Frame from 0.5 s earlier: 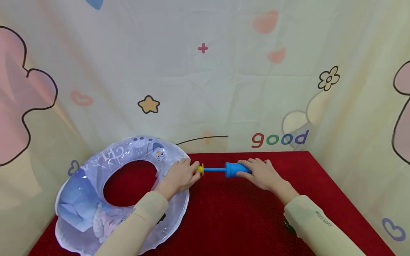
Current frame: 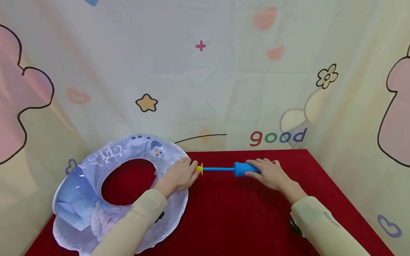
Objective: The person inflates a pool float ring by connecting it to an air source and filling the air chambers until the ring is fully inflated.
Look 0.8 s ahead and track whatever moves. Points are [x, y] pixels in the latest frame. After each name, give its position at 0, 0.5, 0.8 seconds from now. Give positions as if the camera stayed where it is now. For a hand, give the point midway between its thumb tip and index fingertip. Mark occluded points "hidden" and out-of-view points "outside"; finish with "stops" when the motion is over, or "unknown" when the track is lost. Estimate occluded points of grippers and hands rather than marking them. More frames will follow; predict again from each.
blue hand pump with yellow nozzle: [240, 169] [212, 167] [223, 168]
right hand: [245, 165] [217, 163] [229, 164]

